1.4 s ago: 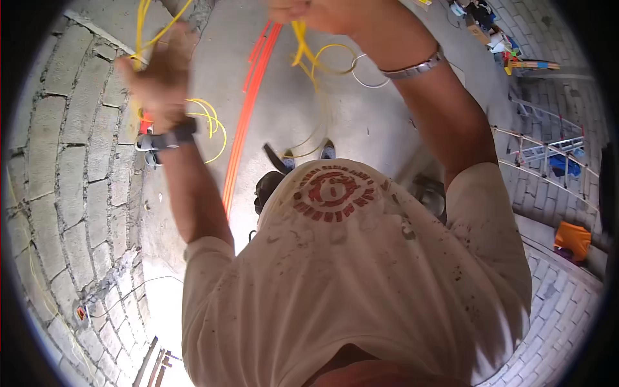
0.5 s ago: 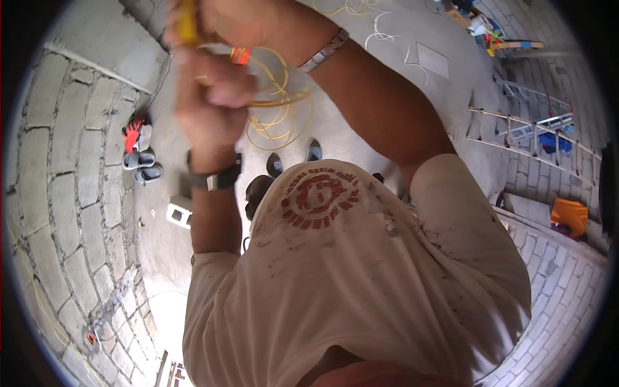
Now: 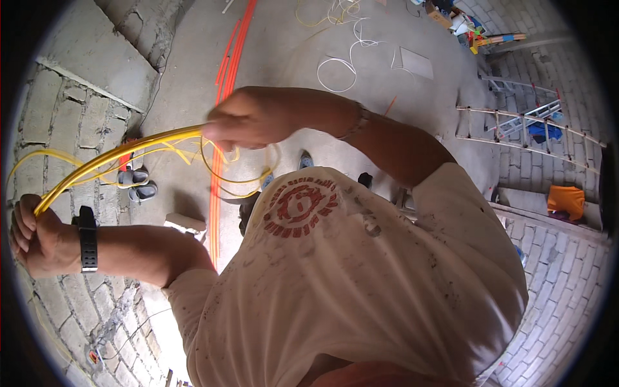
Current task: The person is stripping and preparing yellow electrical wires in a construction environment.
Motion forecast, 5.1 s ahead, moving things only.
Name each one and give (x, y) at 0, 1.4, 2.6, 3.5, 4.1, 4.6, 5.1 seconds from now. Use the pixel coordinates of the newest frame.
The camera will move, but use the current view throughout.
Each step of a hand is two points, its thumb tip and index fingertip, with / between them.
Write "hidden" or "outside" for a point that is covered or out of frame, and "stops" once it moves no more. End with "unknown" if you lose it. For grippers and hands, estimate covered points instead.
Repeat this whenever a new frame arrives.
bundle of yellow electrical wires: (126, 148) (240, 83) (153, 154) (180, 147) (185, 130) (191, 130) (199, 133)
right hand: (202, 136)/(232, 146) (221, 22)/(228, 48) (243, 133)/(253, 123) (262, 128)/(280, 153) (270, 94)/(286, 129) unknown

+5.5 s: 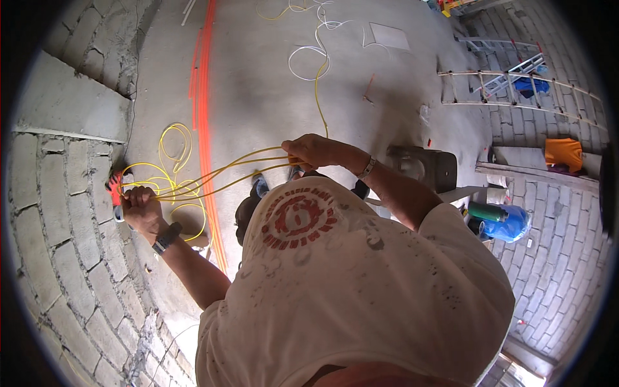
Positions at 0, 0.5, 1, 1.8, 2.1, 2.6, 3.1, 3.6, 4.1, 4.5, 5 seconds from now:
bundle of yellow electrical wires: (213, 176) (277, 176) (327, 172) (338, 169) (335, 170) (339, 164) (334, 161) (326, 166) (326, 168) (326, 168) (329, 140)
left hand: (122, 193)/(127, 199) (167, 181)/(178, 188) (219, 145)/(233, 158) (222, 157)/(243, 167) (216, 166)/(239, 174) (223, 156)/(245, 167) (221, 155)/(244, 164) (223, 160)/(242, 168) (220, 166)/(241, 173) (222, 165)/(241, 173) (266, 154)/(268, 148)
right hand: (284, 143)/(298, 167) (340, 142)/(344, 159) (376, 154)/(372, 167) (396, 151)/(393, 161) (397, 145)/(388, 155) (395, 137)/(391, 143) (390, 138)/(390, 137) (383, 141)/(385, 142) (381, 143)/(383, 143) (382, 145)/(384, 146) (412, 100)/(411, 106)

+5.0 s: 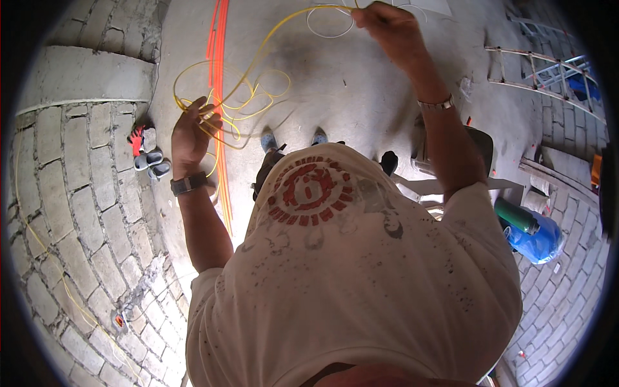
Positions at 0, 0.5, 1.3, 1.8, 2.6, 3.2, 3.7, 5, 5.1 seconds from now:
bundle of yellow electrical wires: (242, 82) (223, 93) (213, 131) (255, 103) (193, 142) (262, 118) (224, 101) (188, 51) (187, 53)
left hand: (191, 104)/(202, 98) (125, 187)/(127, 173) (195, 251)/(195, 250) (212, 176)/(215, 171) (205, 74)/(207, 63) (227, 223)/(230, 218) (204, 71)/(232, 74) (195, 68)/(214, 59) (199, 69)/(213, 56)
right hand: (354, 20)/(361, 31) (488, 49)/(490, 50) outside (213, 53)/(216, 64) (233, 63)/(222, 89) (314, 8)/(304, 14) (228, 119)/(236, 124) (215, 78)/(216, 79) (225, 76)/(235, 83)

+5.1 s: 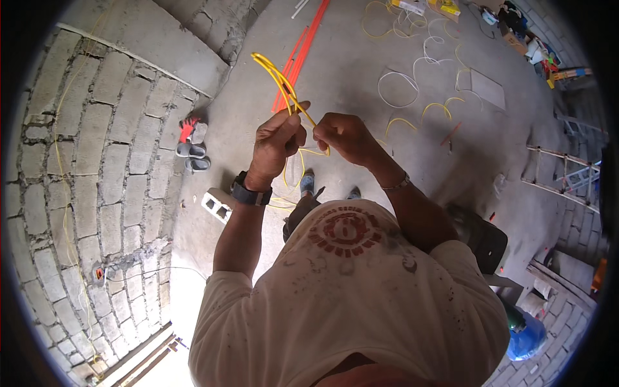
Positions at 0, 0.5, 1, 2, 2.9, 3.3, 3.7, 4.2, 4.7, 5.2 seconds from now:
bundle of yellow electrical wires: (289, 95) (318, 100) (350, 110) (375, 111) (385, 114) (389, 154) (424, 191) (457, 218) (465, 212) (465, 206)
pliers with cream handles: hidden hidden hidden hidden (438, 293) (438, 293) (438, 293) (438, 293) (439, 294) (458, 297)
left hand: (297, 116)/(309, 109) (327, 125)/(327, 111) (351, 130)/(358, 138) (365, 129)/(368, 126) (382, 137)/(390, 148) (375, 161)/(385, 171) (413, 194)/(407, 199) (451, 219)/(448, 220) (458, 214)/(455, 216) (458, 209)/(455, 211)
right hand: (314, 131)/(318, 139) (356, 106)/(345, 113) (351, 109)/(346, 117) (391, 116)/(374, 116) (400, 111)/(404, 111) (401, 143)/(396, 150) (439, 189)/(426, 191) (437, 295)/(433, 308) (426, 288)/(423, 300) (446, 308)/(446, 298)

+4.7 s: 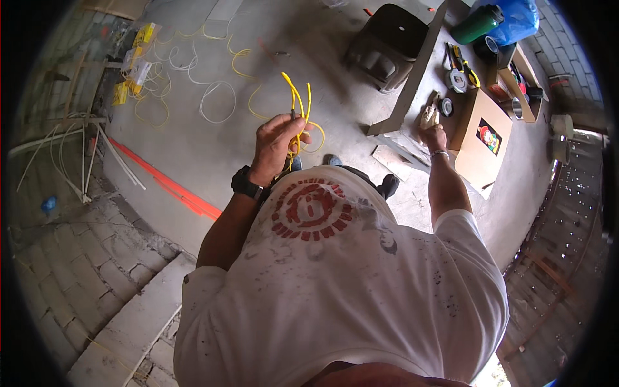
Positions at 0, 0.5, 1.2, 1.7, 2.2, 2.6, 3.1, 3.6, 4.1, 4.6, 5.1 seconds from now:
bundle of yellow electrical wires: (300, 106) (293, 105) (275, 112) (269, 111) (269, 106) (271, 104) (272, 102) (273, 104) (272, 107) (266, 105) (264, 103)
pliers with cream handles: (430, 111) (428, 106) (343, 116) (318, 135) (314, 131) stops
left hand: (298, 121)/(304, 121) (293, 119)/(299, 118) (280, 129)/(285, 118) (274, 129)/(278, 121) (274, 126)/(278, 116) (275, 123)/(279, 114) (275, 121)/(279, 112) (275, 123)/(280, 115) (275, 125)/(280, 120) (271, 119)/(277, 110) (266, 115)/(275, 110)
right hand: (418, 126)/(434, 130) (438, 126)/(426, 121) (357, 161)/(346, 150) (339, 171)/(337, 158) (331, 163)/(337, 148) (332, 159)/(336, 144) (331, 157)/(340, 145) (331, 157)/(339, 144) (334, 157)/(334, 140) (328, 160)/(324, 139) (330, 160)/(329, 141)

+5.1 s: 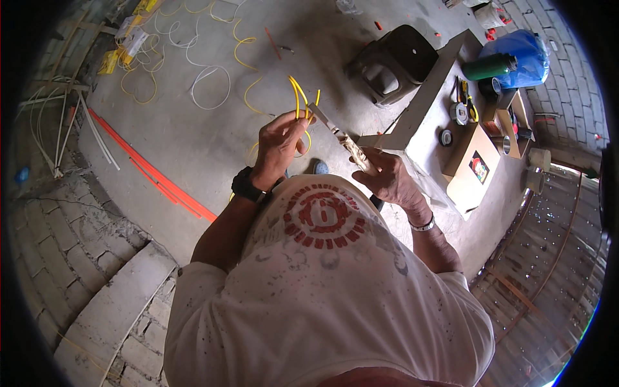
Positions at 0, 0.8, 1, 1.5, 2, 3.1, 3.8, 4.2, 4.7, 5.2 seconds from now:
bundle of yellow electrical wires: (302, 106) (306, 107) (305, 108) (307, 109) (306, 111) (300, 107) (299, 111) (311, 116) (333, 121) (363, 124)
pliers with cream handles: (346, 142) (348, 144) (349, 144) (350, 145) (341, 150) (339, 147) (335, 145) (357, 157) (441, 142) (448, 145)
left hand: (304, 120)/(310, 115) (305, 124)/(310, 117) (304, 126)/(311, 121) (308, 128)/(313, 121) (302, 127)/(309, 127) (299, 122)/(304, 118) (298, 123)/(303, 122) (310, 129)/(315, 126) (334, 132)/(337, 135) (362, 135)/(368, 124)
right hand: (357, 177)/(359, 158) (358, 178)/(359, 154) (359, 178)/(360, 154) (358, 175)/(361, 155) (349, 181)/(351, 175) (347, 179)/(351, 163) (344, 170)/(349, 162) (369, 180)/(366, 180) (431, 153)/(435, 159) (402, 132)/(398, 121)

